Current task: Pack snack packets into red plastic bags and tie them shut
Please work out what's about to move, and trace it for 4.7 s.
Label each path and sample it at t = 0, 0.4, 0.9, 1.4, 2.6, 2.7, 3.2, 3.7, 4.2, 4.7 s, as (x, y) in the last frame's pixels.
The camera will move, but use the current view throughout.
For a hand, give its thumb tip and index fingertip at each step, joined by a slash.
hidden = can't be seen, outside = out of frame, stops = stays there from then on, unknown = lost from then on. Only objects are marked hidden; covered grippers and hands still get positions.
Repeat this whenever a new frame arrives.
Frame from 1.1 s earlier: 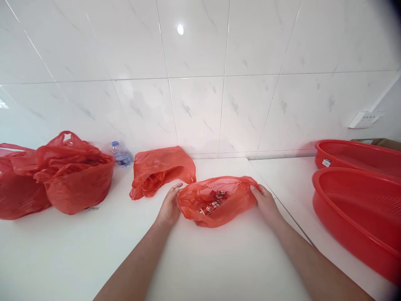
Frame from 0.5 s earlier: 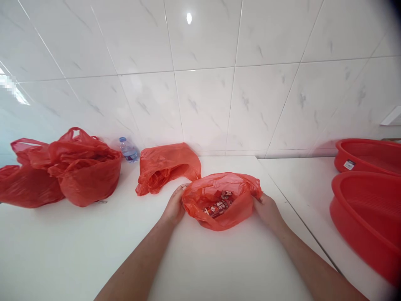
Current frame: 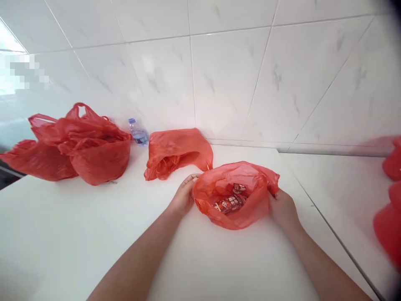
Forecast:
red plastic bag with snack packets: (234, 196) (228, 191) (230, 192) (240, 196) (232, 189) (231, 191) (237, 201) (235, 214) (234, 190) (236, 190)
left hand: (195, 175)/(200, 174) (193, 172)/(200, 172) (192, 172)/(197, 171) (201, 197)/(201, 180) (202, 194)/(190, 166) (214, 194)/(208, 170) (212, 175)/(214, 174) (215, 182)/(218, 176) (217, 160)/(218, 161) (229, 166)/(224, 158)
right hand: (259, 186)/(262, 195) (259, 186)/(263, 194) (261, 186)/(262, 191) (281, 187)/(276, 180) (270, 197)/(265, 169) (260, 193)/(252, 176) (263, 173)/(256, 172) (252, 172)/(245, 194) (242, 160)/(235, 165) (230, 159)/(230, 167)

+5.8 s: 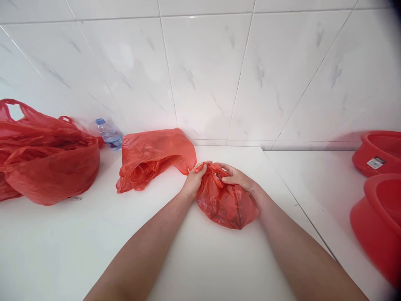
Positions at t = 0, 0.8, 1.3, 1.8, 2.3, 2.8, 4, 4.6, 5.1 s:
red plastic bag with snack packets: (226, 201) (222, 198) (224, 195) (223, 185) (229, 191) (219, 204) (27, 225) (33, 236) (33, 236)
red plastic bag stuffed with spare bags: (154, 156) (154, 156) (154, 156) (154, 156) (154, 156) (154, 156) (154, 156) (165, 156) (197, 165)
left hand: (208, 164)/(211, 163) (213, 169)/(216, 168) (208, 167)/(211, 166) (194, 167)/(192, 174) (235, 213)/(220, 169) (227, 224)/(215, 209) (49, 215)/outside (147, 177)/(139, 167) (176, 192)/(168, 167)
right hand: (223, 179)/(215, 165) (221, 175)/(217, 171) (236, 164)/(235, 159) (249, 164)/(253, 160) (226, 182)/(227, 170) (214, 207)/(216, 206) (213, 204)/(210, 201) (200, 207)/(193, 199) (191, 195)/(188, 181)

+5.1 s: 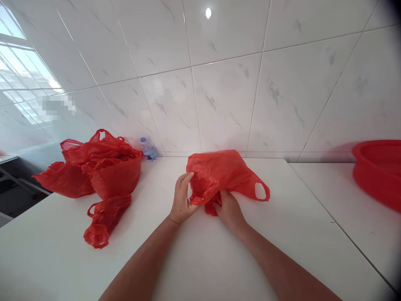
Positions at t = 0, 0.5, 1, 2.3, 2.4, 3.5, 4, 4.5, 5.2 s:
red plastic bag stuffed with spare bags: (221, 174) (211, 171) (186, 167) (182, 169) stops
bunch of empty red plastic bags: hidden (215, 198) (240, 208) (238, 177) stops
thin red plastic bag: hidden hidden hidden (232, 209) (224, 215) (260, 261) (264, 252) (289, 218) (258, 212)
left hand: (203, 196)/(196, 175) (197, 190)/(201, 174) (183, 185)/(181, 170) (243, 203)/(241, 191) (240, 206)/(240, 198) (244, 208)/(242, 210) (271, 244)/(268, 249) (265, 233)/(268, 228) (276, 249)/(275, 216)
right hand: (215, 202)/(212, 188) (224, 204)/(224, 205) (271, 211)/(272, 206) (273, 226)/(263, 217) (279, 233)/(265, 218) (261, 230)/(253, 215) (271, 228)/(271, 225) unknown

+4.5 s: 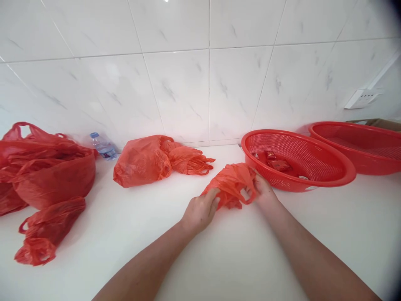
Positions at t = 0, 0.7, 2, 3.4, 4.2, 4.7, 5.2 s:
thin red plastic bag: (231, 186) (210, 186) (208, 189) (217, 203) (229, 212) (219, 206) (224, 211)
left hand: (215, 200)/(218, 197) (222, 210)/(222, 187) unknown

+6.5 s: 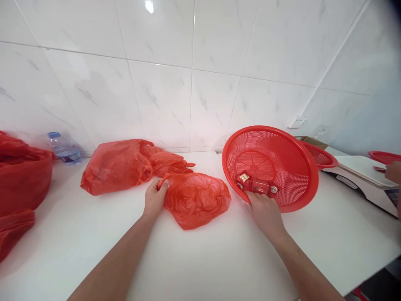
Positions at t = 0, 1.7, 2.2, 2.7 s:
thin red plastic bag: (196, 200) (194, 207) stops
red plastic colander basket: (269, 169) (289, 191) hidden hidden
left hand: (168, 181)/(166, 187) (159, 190)/(157, 194) (159, 192)/(157, 194) (161, 193)/(159, 193)
right hand: (246, 200)/(247, 194) (259, 213)/(261, 213) unknown

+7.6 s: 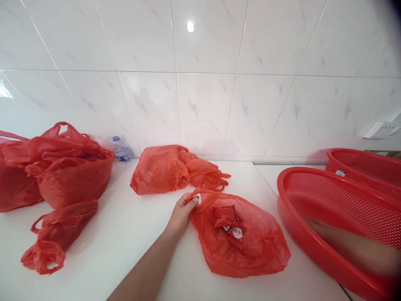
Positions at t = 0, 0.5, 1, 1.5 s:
small red snack packet: hidden hidden (350, 191) (242, 225)

